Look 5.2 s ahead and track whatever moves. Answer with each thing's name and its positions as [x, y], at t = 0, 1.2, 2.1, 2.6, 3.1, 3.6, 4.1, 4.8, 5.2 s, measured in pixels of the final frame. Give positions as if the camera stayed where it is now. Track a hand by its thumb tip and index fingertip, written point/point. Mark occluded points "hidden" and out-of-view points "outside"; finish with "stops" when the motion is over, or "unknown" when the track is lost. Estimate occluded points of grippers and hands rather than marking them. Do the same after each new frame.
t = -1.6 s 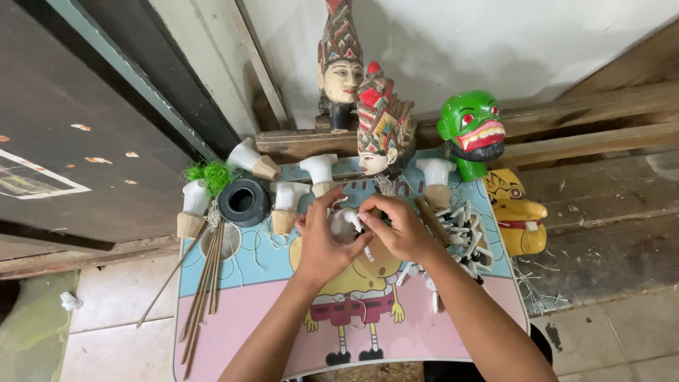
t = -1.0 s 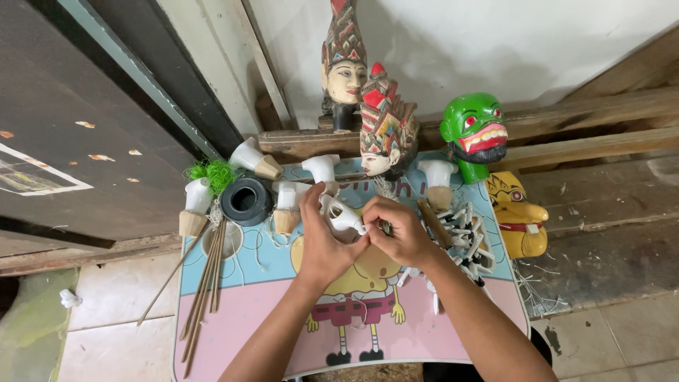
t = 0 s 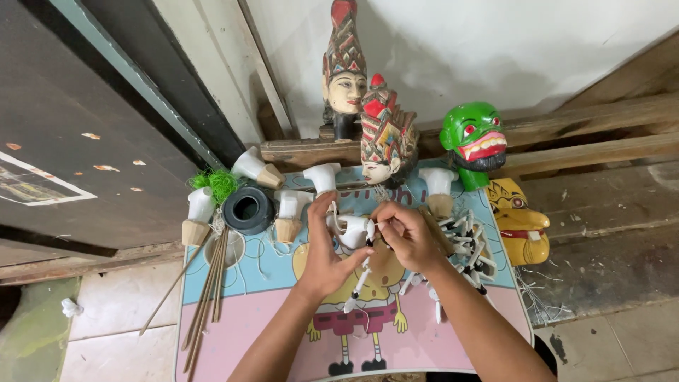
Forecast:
white jointed puppet arm with black bands: [362, 278] [366, 252] [366, 251] [366, 250] [368, 250] [369, 252] [369, 256] [370, 269] [368, 270]
left hand: [374, 249]/[333, 194] [357, 250]/[329, 201] [348, 248]/[330, 207] [350, 246]/[337, 211] [352, 247]/[339, 212] [353, 249]/[340, 213] [348, 242]/[329, 204] [359, 238]/[354, 218] [354, 241]/[352, 228]
right hand: [377, 223]/[379, 234] [378, 224]/[376, 219] [387, 221]/[376, 218] [383, 224]/[377, 220] [385, 226]/[380, 223] [382, 225]/[375, 222] [374, 224]/[370, 223] [366, 234]/[368, 246] [362, 237]/[362, 249]

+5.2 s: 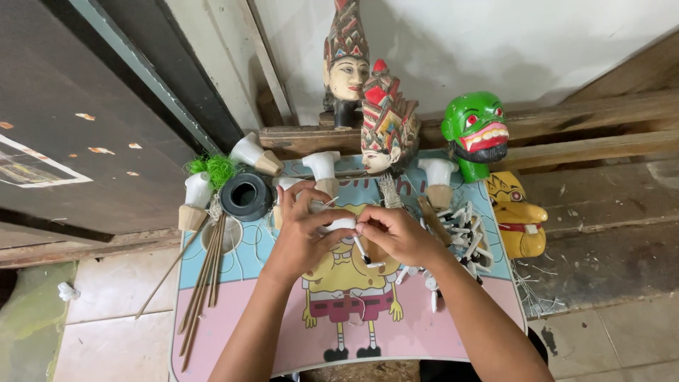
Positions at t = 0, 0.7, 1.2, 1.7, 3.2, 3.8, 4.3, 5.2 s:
right hand: [360, 225]/[359, 237] [358, 224]/[356, 234] [360, 227]/[372, 241] [361, 229]/[384, 238] [364, 229]/[381, 241] [369, 230]/[386, 242] [379, 229]/[399, 239] [360, 227]/[380, 244]

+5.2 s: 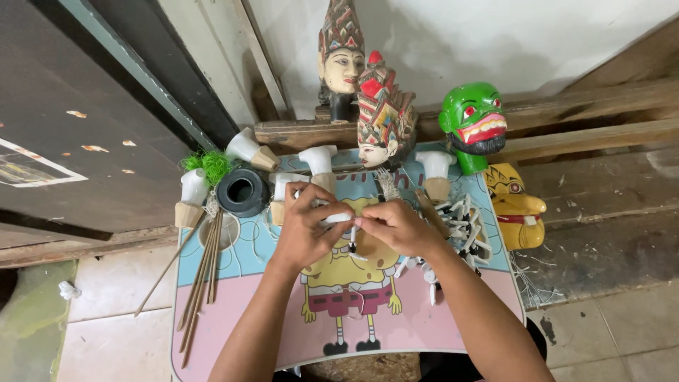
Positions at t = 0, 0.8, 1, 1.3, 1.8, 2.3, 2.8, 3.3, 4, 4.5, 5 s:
white wooden puppet torso: [335, 216] [336, 216] [335, 217] [335, 216] [335, 218] [326, 230] hidden hidden hidden hidden hidden
white jointed puppet arm with black bands: [352, 247] [352, 248] [353, 249] [352, 249] [351, 248] [349, 259] stops
black-handled scissors: hidden hidden hidden hidden [389, 222] [389, 222] [389, 222] [389, 222] [386, 221] [387, 213] [402, 203]
left hand: [355, 219]/[350, 215] [357, 221]/[351, 214] [357, 220]/[351, 214] [357, 221]/[351, 214] [352, 222]/[350, 217] [339, 220]/[344, 221] [353, 219]/[354, 215] [348, 214]/[348, 216] stops
right hand: [358, 222]/[378, 239] [377, 227]/[400, 238] [378, 227]/[402, 237] [379, 225]/[403, 237] [382, 211]/[392, 227] [379, 202]/[377, 206] [372, 201]/[372, 201] [390, 200]/[389, 184] [383, 230]/[387, 231] [386, 218]/[393, 215] [406, 213]/[407, 194]

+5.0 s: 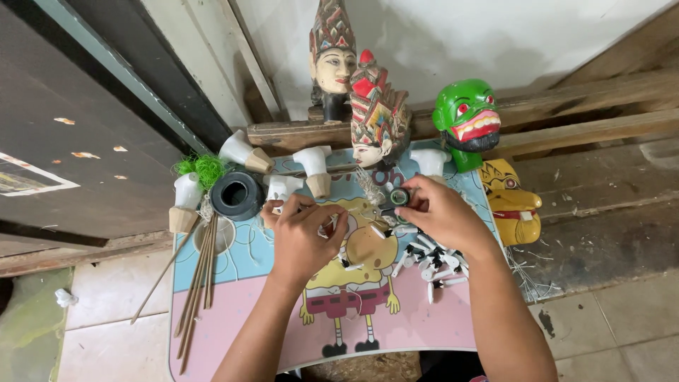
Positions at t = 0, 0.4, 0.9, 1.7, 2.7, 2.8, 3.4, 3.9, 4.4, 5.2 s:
black-handled scissors: [397, 202] [414, 184] [393, 185] [380, 238] [375, 226] [373, 226] [359, 222] [357, 217] [354, 213] [395, 209]
right hand: [401, 211]/[402, 192] [427, 185]/[419, 181] [407, 193]/[406, 194] [379, 247]/[383, 260] [378, 234]/[372, 244] [379, 235]/[373, 243] [365, 238]/[353, 247] [369, 227]/[348, 245] [369, 225]/[342, 240] [390, 222]/[396, 204]

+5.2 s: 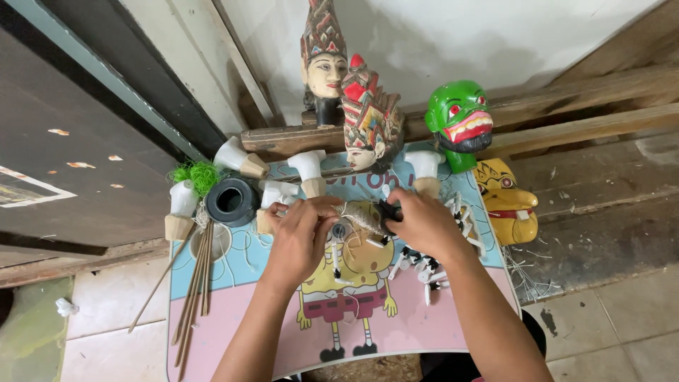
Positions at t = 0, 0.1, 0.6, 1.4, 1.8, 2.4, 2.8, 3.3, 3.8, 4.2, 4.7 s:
white wooden puppet torso: hidden hidden hidden [327, 234] [331, 237] [332, 244] [334, 243] [337, 245] stops
white jointed puppet arm with black bands: [336, 272] [337, 272] [335, 259] [356, 267] [361, 266] [358, 266] [360, 263] [362, 258] stops
short piece of white string: [342, 206] [340, 208] [330, 200] [344, 212] [351, 219] [350, 219] [349, 219] [352, 214] [341, 209] [346, 205] [342, 202]
left hand: [338, 214]/[335, 218] [338, 215]/[334, 217] [324, 210]/[321, 209] [340, 224]/[340, 221] [347, 224]/[343, 223] [341, 222]/[342, 220] [343, 226]/[342, 226] [336, 219]/[337, 219] stops
right hand: [385, 224]/[390, 205] [385, 223]/[392, 205] [388, 225]/[385, 224] [338, 226]/[337, 217] [353, 216]/[354, 213] [354, 224]/[345, 218] [357, 216]/[355, 214] [370, 214]/[364, 212] [348, 214]/[344, 208] [362, 202]/[360, 193] [354, 202]/[353, 200]

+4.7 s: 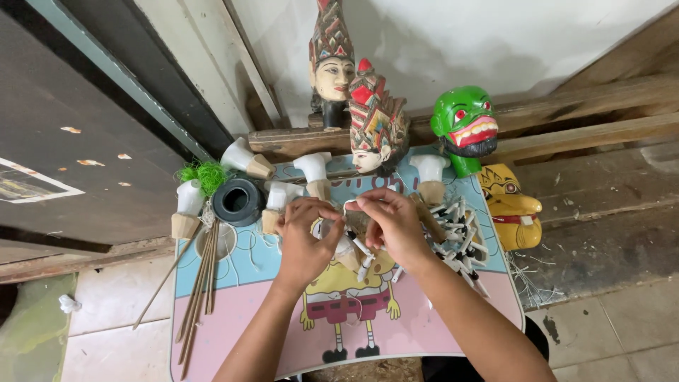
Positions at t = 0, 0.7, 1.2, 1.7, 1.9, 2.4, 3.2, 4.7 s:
right hand: [359, 204]/[358, 202] [346, 217]/[341, 216] [353, 213]/[348, 209] [369, 198]/[364, 197] [368, 202]/[365, 200] [353, 218]/[345, 213] [355, 226]/[351, 200] [374, 206]/[368, 213]

